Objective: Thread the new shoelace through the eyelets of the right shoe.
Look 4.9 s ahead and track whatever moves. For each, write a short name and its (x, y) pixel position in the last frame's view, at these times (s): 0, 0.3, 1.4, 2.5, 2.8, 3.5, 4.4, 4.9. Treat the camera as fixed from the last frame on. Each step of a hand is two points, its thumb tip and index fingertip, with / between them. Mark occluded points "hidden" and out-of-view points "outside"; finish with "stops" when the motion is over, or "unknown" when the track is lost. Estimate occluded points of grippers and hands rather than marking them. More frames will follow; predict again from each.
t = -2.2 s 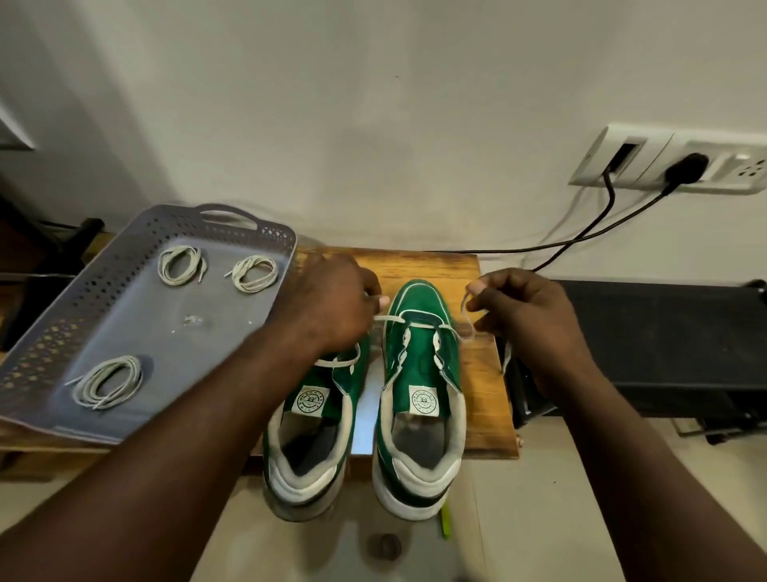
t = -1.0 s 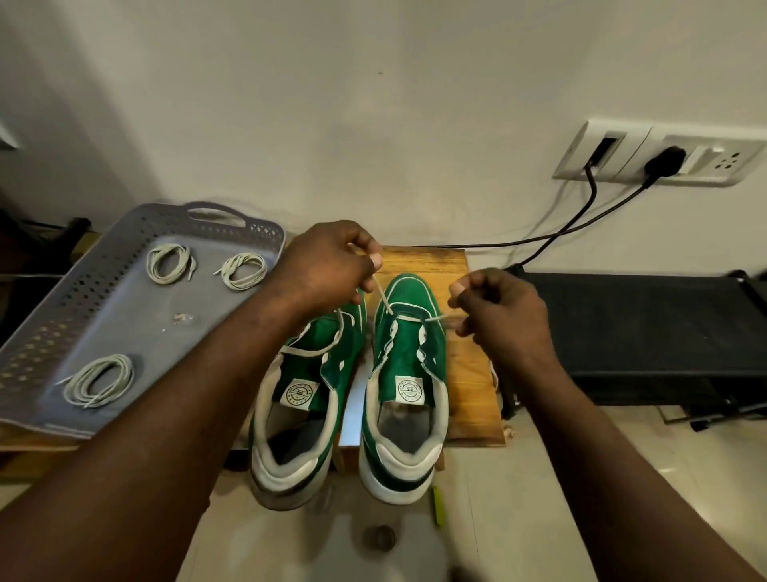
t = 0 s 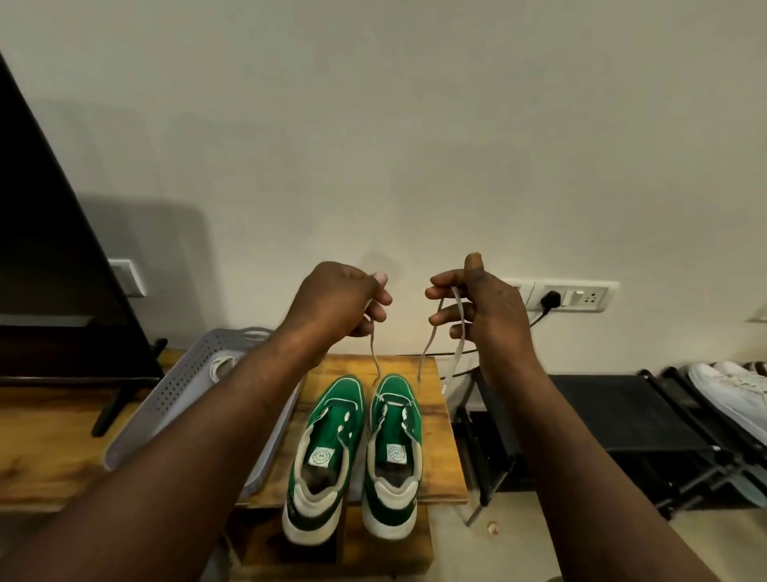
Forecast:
white shoelace: (429, 342) (391, 400) (403, 395) (418, 363) (419, 363) (423, 352) (400, 394) (397, 399)
left hand: (379, 274)/(385, 300) (358, 390)/(357, 388) (380, 379)/(383, 383) (398, 255)/(427, 228) (401, 209)/(413, 213) (410, 182)/(428, 209) (387, 355)/(389, 373) (383, 445)/(385, 434)
right hand: (476, 256)/(437, 282) (419, 375)/(415, 383) (403, 419)/(418, 401) (524, 186)/(458, 214) (486, 237)/(457, 206) (502, 174)/(470, 168) (436, 353)/(420, 356) (412, 420)/(404, 425)

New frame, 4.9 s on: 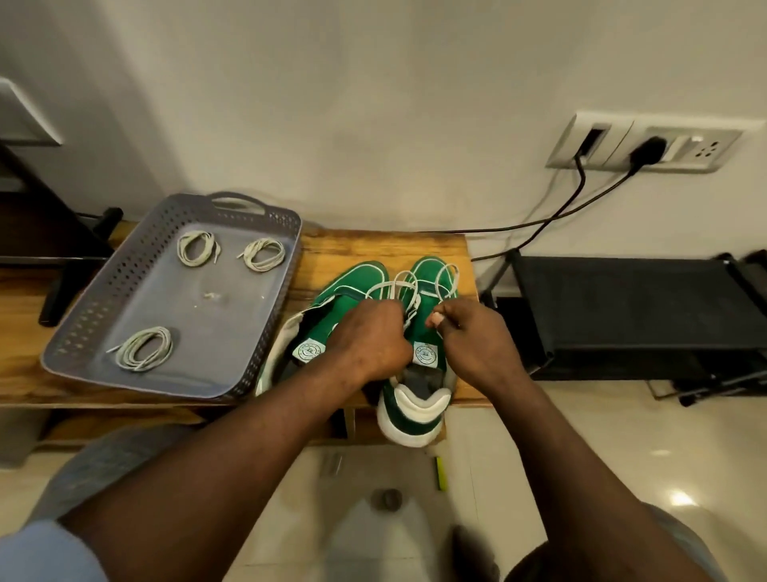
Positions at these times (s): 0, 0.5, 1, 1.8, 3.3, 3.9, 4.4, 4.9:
white shoelace: (419, 288) (422, 292) (434, 296) (420, 294) (417, 298) (419, 298) (414, 298) (408, 296)
left hand: (399, 344)/(402, 331) (388, 270)/(381, 247) (424, 318)/(424, 303) (410, 313)/(408, 309) (411, 329)/(421, 316) (415, 326)/(414, 320) (414, 328)/(413, 328) (419, 325)/(419, 319)
right hand: (438, 316)/(428, 321) (446, 282)/(451, 275) (451, 302)/(447, 300) (437, 311)/(431, 319) (428, 321)/(433, 321) (441, 297)/(439, 287) (423, 281)/(431, 289) (421, 305)/(420, 302)

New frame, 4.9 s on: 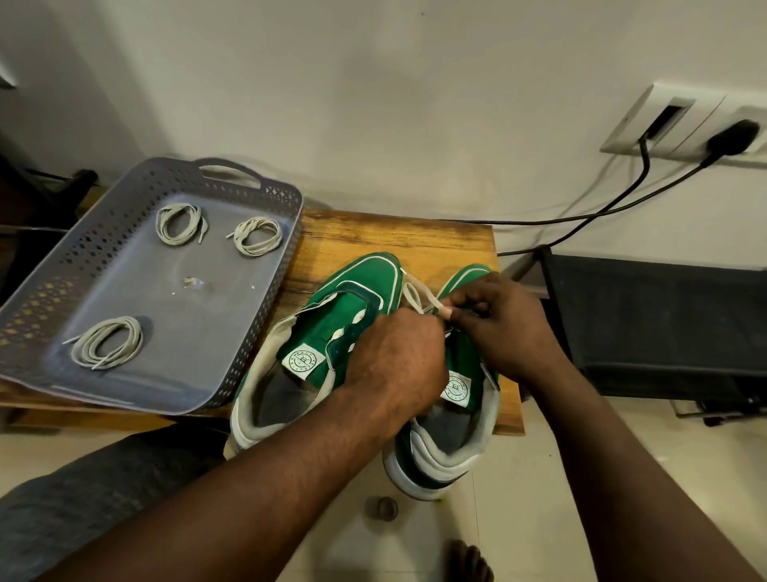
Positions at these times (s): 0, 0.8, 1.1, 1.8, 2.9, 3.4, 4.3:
white shoelace: (425, 300) (432, 302) (450, 292) (457, 292) (461, 304) (454, 306) (459, 301)
left hand: (438, 337)/(438, 329) (437, 338)/(442, 326) (431, 339)/(432, 337) (426, 339)/(425, 335) (450, 300)/(445, 315) (435, 289)/(434, 299) (458, 273)/(447, 280)
right hand: (441, 312)/(441, 309) (444, 311)/(448, 314) (477, 260)/(469, 261) (512, 244)/(499, 237) (484, 306)/(485, 309) (482, 296)/(480, 290) (473, 296)/(474, 287)

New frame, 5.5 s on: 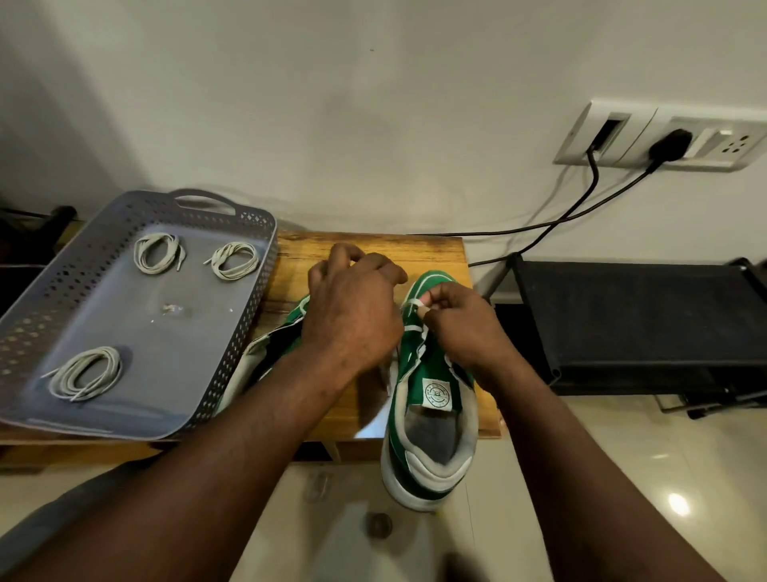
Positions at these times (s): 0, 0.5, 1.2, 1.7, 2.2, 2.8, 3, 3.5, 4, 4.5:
white shoelace: (415, 314) (413, 314) (413, 301) (429, 301) (457, 302) (458, 310) (446, 309) (428, 297) (437, 305) (434, 314)
left hand: (393, 301)/(408, 267) (407, 314)/(409, 321) (384, 226)/(402, 199) (419, 269)/(428, 284) (435, 308)/(431, 317) (443, 305)/(438, 315) (440, 302)/(439, 314) (384, 314)/(387, 306) (448, 283)/(448, 274) (450, 305)/(446, 285)
right hand: (424, 310)/(419, 313) (415, 303)/(414, 310) (411, 286)/(413, 288) (477, 261)/(472, 256) (546, 249)/(537, 251) (527, 259)/(512, 275) (460, 268)/(466, 276) (514, 236)/(503, 265) (460, 263)/(446, 292) (447, 267)/(442, 302)

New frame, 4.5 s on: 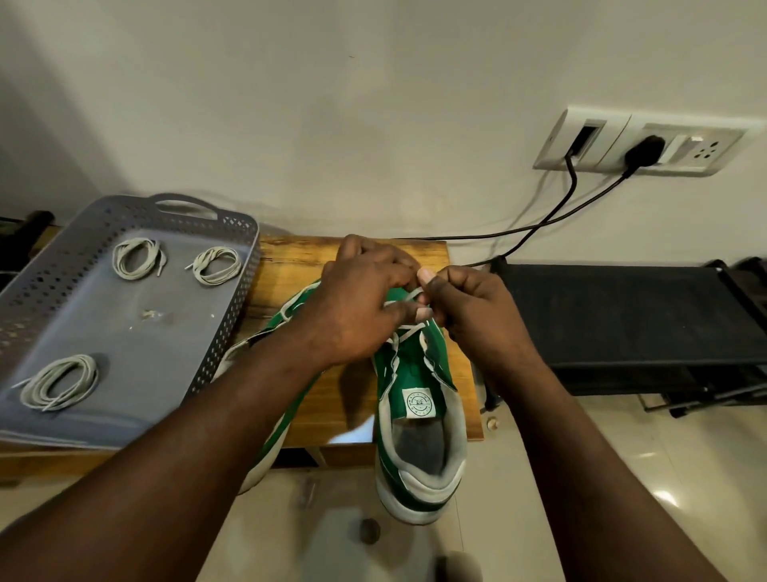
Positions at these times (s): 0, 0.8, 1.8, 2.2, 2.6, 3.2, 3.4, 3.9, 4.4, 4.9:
green and white sneaker: (417, 402) (417, 402) (401, 397) (399, 396) (398, 395) (392, 400) stops
white shoelace: (415, 318) (414, 323) (415, 319) (416, 320) (390, 301) (382, 301) (383, 300) (383, 301) (411, 322) (409, 319)
left hand: (430, 309)/(427, 289) (417, 309)/(413, 315) (410, 331)/(414, 331) (415, 329)/(417, 335) (418, 333)/(418, 340) (407, 338)/(407, 349) (409, 334)/(404, 349) (409, 341)/(412, 344) (407, 337)/(410, 345) (413, 335)/(408, 334)
right hand: (427, 272)/(422, 306) (426, 300)/(429, 294) (446, 360)/(434, 333) (444, 360)/(431, 330) (443, 358)/(430, 329) (423, 368)/(422, 335) (419, 367)/(420, 334) (413, 369)/(424, 335) (425, 332)/(426, 339) (435, 316)/(439, 321)

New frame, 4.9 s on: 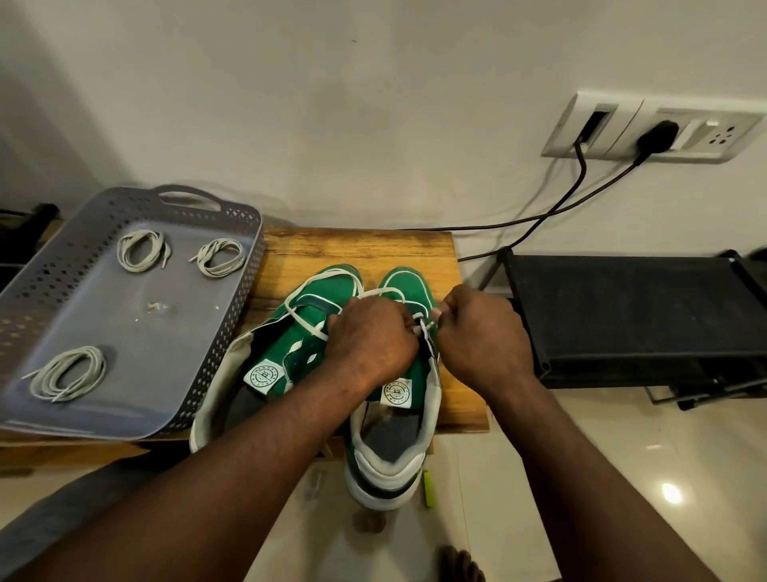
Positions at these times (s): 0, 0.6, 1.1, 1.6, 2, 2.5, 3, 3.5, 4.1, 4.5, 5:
green and white sneaker: (395, 390) (401, 385) (400, 384) (405, 383) stops
white shoelace: (413, 310) (421, 308) (421, 308) (433, 310) (412, 313) (417, 317) (418, 318) (418, 317) (425, 313) (448, 303) (452, 288)
left hand: (417, 326)/(413, 325) (418, 325)/(409, 321) (417, 322)/(409, 315) (419, 317)/(416, 305) (413, 249)/(405, 262) (402, 324)/(392, 319) (410, 325)/(399, 318) (406, 329)/(409, 304) (407, 325)/(405, 289) (433, 298)/(432, 284) (435, 303)/(428, 307)
right hand: (439, 307)/(444, 312) (429, 300)/(438, 322) (418, 309)/(429, 325) (432, 293)/(434, 312) (436, 297)/(441, 319) (456, 275)/(453, 297) (443, 295)/(445, 310) (441, 297)/(441, 306) (465, 286)/(460, 280) (509, 239)/(495, 236) (543, 220)/(512, 215)

